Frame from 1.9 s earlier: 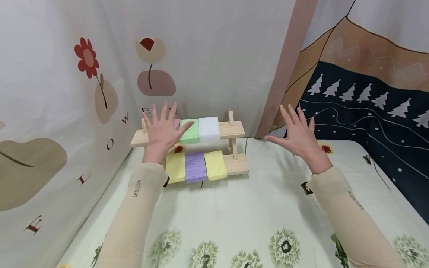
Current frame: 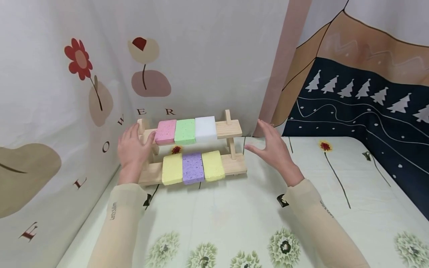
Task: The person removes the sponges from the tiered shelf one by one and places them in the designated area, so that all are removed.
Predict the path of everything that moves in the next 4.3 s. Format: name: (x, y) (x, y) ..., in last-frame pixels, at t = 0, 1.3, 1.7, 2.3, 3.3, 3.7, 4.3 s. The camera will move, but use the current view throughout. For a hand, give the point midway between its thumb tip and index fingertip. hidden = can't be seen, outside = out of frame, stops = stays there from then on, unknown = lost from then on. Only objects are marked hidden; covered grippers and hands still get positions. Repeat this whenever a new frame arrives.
left hand: (138, 127) (135, 168) stops
right hand: (246, 133) (234, 139) (229, 140) (220, 140) (212, 135) (210, 133) (209, 130)

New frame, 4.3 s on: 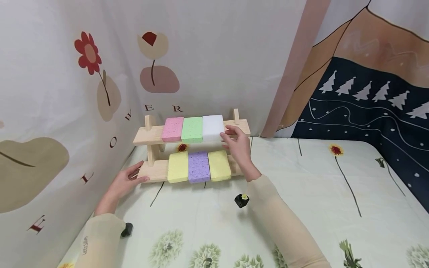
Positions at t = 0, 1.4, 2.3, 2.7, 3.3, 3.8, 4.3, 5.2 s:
white sponge: (213, 127) (225, 123) (247, 121) (257, 123) (266, 127) (270, 133) (270, 138) (270, 145)
right hand: (217, 129) (230, 125) (254, 124) (264, 127) (272, 132) (275, 137) (276, 142) (275, 149)

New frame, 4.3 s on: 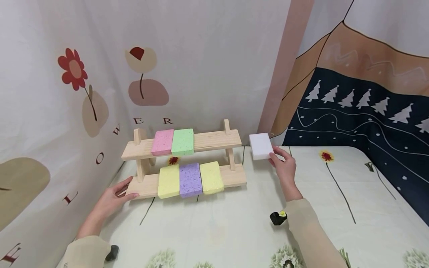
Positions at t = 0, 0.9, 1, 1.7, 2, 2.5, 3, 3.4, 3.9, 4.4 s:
white sponge: (261, 146) (261, 153) (261, 154) (262, 158) stops
right hand: (267, 150) (267, 157) (267, 157) (266, 160) (266, 161) (267, 162) (269, 162) (270, 161) (267, 158) (255, 156)

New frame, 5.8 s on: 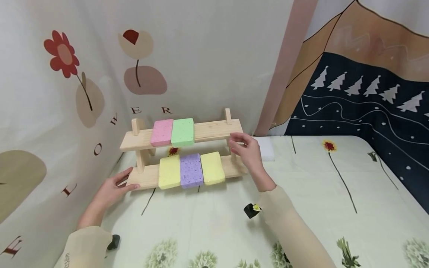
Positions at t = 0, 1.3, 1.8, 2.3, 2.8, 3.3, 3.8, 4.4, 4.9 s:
green sponge: (182, 132) (182, 132) (182, 132) (183, 131) (184, 131) (194, 127) (208, 122) (231, 119) (254, 122)
right hand: (224, 138) (199, 135) (193, 134) (187, 130) (188, 131) (199, 131) (214, 128) (237, 125) (258, 127)

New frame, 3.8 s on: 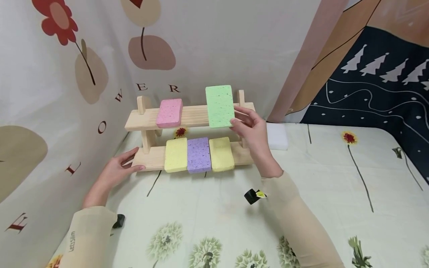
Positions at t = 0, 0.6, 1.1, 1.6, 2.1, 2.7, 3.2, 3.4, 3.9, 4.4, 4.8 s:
green sponge: (220, 106) (246, 104) (271, 109) (290, 116) (300, 125) (299, 136) (299, 138) stops
right hand: (227, 113) (252, 111) (275, 115) (295, 122) (305, 131) (304, 140) (303, 141) (301, 142) stops

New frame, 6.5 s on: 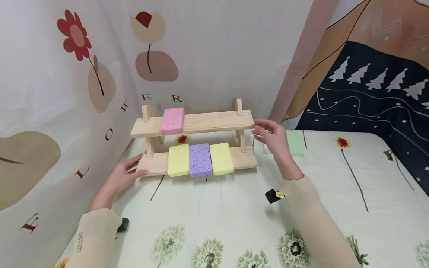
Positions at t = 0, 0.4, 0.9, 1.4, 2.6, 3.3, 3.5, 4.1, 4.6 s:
pink sponge: (172, 121) (172, 121) (172, 121) (172, 121) (170, 121) (187, 121) (193, 122) (224, 117) (244, 114)
right hand: (250, 123) (225, 121) (198, 120) (180, 122) (175, 125) (194, 125) (199, 126) (231, 122) (252, 120)

